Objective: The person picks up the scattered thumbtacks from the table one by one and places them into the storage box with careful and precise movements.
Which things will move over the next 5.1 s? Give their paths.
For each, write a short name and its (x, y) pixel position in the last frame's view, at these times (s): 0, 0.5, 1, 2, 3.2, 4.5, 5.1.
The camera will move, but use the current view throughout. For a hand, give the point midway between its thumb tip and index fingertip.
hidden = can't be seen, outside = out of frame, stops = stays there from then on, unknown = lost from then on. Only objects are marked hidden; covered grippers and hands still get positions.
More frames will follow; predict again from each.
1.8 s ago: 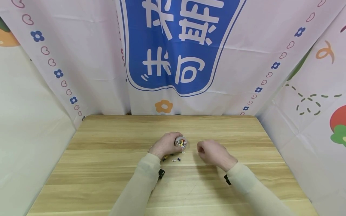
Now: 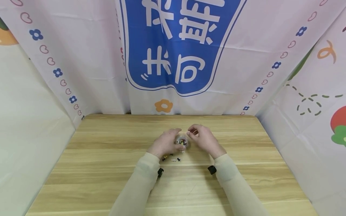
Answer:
small clear round storage box: (182, 142) (183, 142) (184, 142) (188, 141) stops
left hand: (178, 138) (174, 130) (173, 130) (157, 140) (147, 145) (163, 137) (178, 138)
right hand: (182, 132) (175, 139) (177, 141) (181, 141) stops

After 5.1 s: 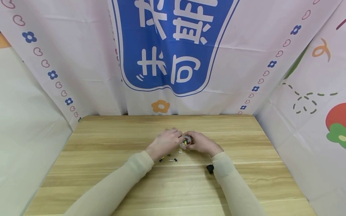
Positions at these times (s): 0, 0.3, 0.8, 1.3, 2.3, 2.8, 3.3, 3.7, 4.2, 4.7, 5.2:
black thumbtack: (176, 160) (176, 160) (176, 160) (176, 160) hidden hidden hidden (177, 141) (182, 138) hidden hidden
left hand: (175, 138) (177, 140) (176, 141) (172, 149) (169, 159) (169, 154) (172, 147) (174, 143) (178, 139) (176, 140) (173, 147)

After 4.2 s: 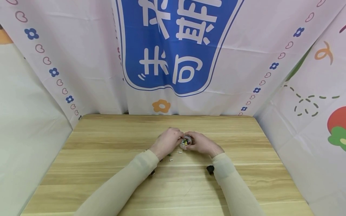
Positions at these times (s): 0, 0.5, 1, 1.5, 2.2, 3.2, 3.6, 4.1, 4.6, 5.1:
white thumbtack: (180, 152) (180, 152) (180, 152) hidden hidden hidden hidden hidden (183, 139) hidden
left hand: (179, 139) (177, 140) (174, 147) (175, 153) (174, 154) (174, 154) (173, 152) (174, 145) (179, 138) (179, 139)

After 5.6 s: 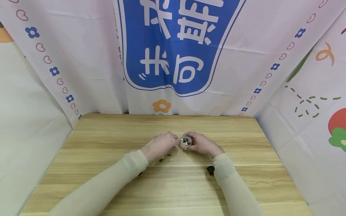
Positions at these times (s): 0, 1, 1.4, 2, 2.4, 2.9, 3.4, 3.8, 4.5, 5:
left hand: (172, 148) (163, 151) (163, 150) (168, 145) (173, 142) (179, 140) (178, 141) (173, 146) (165, 154) (164, 154)

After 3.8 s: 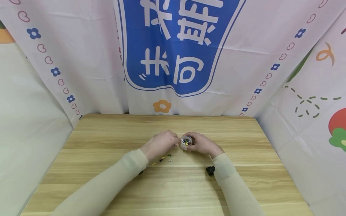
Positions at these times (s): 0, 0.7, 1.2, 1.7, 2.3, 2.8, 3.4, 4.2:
green thumbtack: (170, 155) (171, 155) (171, 155) hidden hidden (179, 139) hidden hidden
left hand: (173, 146) (166, 154) (165, 154) (166, 152) (173, 146) (176, 140) (180, 140) (172, 150)

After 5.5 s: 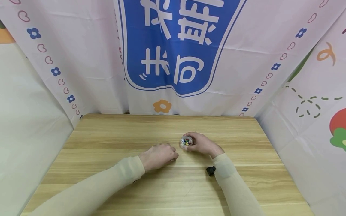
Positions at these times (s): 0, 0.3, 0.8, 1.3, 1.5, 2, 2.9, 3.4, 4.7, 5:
white thumbtack: (173, 160) (174, 156) (176, 150) (178, 143) (178, 141) hidden hidden hidden hidden hidden
left hand: (167, 160) (167, 159) (169, 150) (172, 143) (174, 142) (177, 141) (165, 143) (159, 146) (154, 149) (159, 148)

